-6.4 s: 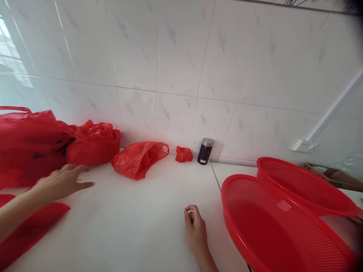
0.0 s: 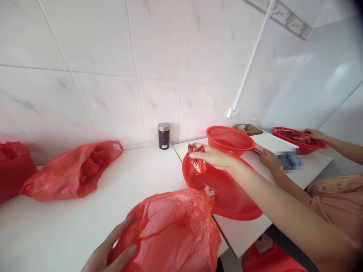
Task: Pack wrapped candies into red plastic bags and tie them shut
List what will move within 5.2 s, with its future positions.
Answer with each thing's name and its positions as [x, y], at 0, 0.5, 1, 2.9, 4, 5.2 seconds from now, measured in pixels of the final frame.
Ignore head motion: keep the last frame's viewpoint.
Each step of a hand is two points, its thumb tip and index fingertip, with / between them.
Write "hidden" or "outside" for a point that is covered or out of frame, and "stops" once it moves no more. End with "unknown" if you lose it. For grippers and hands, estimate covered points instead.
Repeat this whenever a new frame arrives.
red plastic bag: hidden [163, 238] [164, 235] outside [129, 260] [128, 241]
handful of wrapped candies: [197, 158] [165, 227] [166, 224] hidden hidden hidden
right hand: [191, 157]/[188, 157] [161, 217]/[151, 208] [206, 195]/[207, 190] [78, 211]/[48, 208] [139, 205]/[133, 208] [144, 205]/[145, 210]

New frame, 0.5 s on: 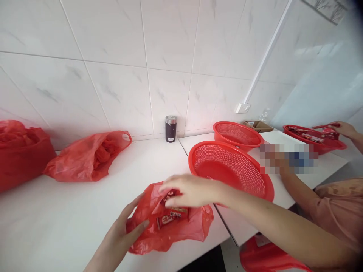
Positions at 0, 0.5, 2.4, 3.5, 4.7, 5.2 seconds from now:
red plastic bag: [170, 221] [171, 218] [125, 237] [143, 232] [138, 221] [141, 213]
left hand: [148, 212]/[143, 193] [135, 229]/[137, 241] [149, 195]/[149, 194] [135, 194]/[142, 189] [115, 219]/[122, 214] [118, 207]/[125, 212]
right hand: [169, 202]/[160, 193] [210, 186]/[212, 182] [104, 184]/[79, 179] [150, 189]/[144, 192] [152, 191]/[153, 196] [157, 185]/[158, 189]

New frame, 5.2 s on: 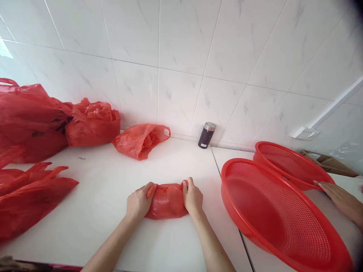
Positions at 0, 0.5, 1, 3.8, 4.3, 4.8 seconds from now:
red plastic bag: [167, 201] [169, 192] [170, 191] [72, 195] stops
red plastic bag stuffed with spare bags: [141, 141] [141, 141] [141, 141] [170, 171] [133, 146] [133, 146]
bunch of crumpled red plastic bags: hidden hidden hidden [185, 172] [181, 175] [181, 144]
left hand: [152, 187]/[155, 193] [160, 181]/[156, 181] [161, 180]/[158, 179] [153, 155]/[154, 158] [153, 155]/[146, 145] [168, 153]/[174, 141]
right hand: [185, 182]/[185, 187] [185, 176]/[185, 178] [188, 175]/[187, 177] [183, 176]/[184, 170] [195, 171]/[197, 165] [192, 175]/[192, 169]

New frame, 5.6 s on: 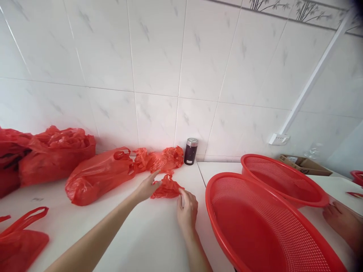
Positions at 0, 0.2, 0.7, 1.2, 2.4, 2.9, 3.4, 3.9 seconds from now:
red plastic bag: [167, 188] [168, 193] [162, 204] [136, 233] [147, 256] [139, 252] outside [130, 246]
right hand: [180, 197]/[178, 189] [176, 200]/[178, 189] [180, 194]/[178, 191] [148, 221]/[150, 209] [163, 253]/[156, 271] [173, 255]/[149, 255] [177, 264]/[157, 243] outside/[163, 266]

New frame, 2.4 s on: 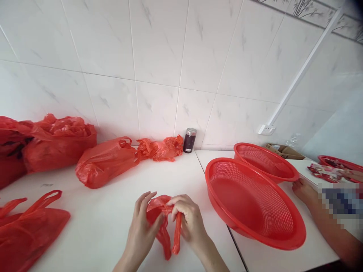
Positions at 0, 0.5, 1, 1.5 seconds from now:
red plastic bag: [163, 218] [158, 215] [138, 233] [149, 211]
left hand: [154, 210]/[152, 195] [130, 212]/[134, 199] [93, 222]/[103, 205] [121, 216]/[125, 201]
right hand: [177, 213]/[174, 224] [187, 211]/[170, 212] [186, 222]/[169, 210] [187, 228]/[178, 221]

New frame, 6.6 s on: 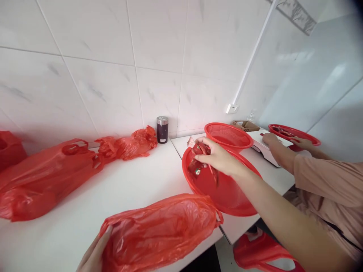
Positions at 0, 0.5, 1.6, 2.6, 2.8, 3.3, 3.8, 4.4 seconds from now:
red plastic bag: [162, 230] [155, 235] [109, 218] [107, 208] [125, 196] [131, 229] [128, 216] [123, 261]
handful of wrapped candies: [200, 159] [148, 235] [109, 212] hidden hidden hidden hidden hidden
left hand: [115, 226]/[122, 222] [121, 223]/[127, 219] [75, 202]/[69, 204] [21, 167]/[35, 176] [71, 149]/[86, 135] [136, 164]/[134, 183] [133, 190]/[137, 194] [113, 219]/[129, 202]
right hand: [196, 160]/[192, 150] [161, 242]/[144, 231] [188, 171]/[181, 171] [164, 138]/[161, 139] [160, 136]/[158, 133] [128, 167]/[131, 160] [140, 165]/[130, 159] [124, 224]/[137, 217]

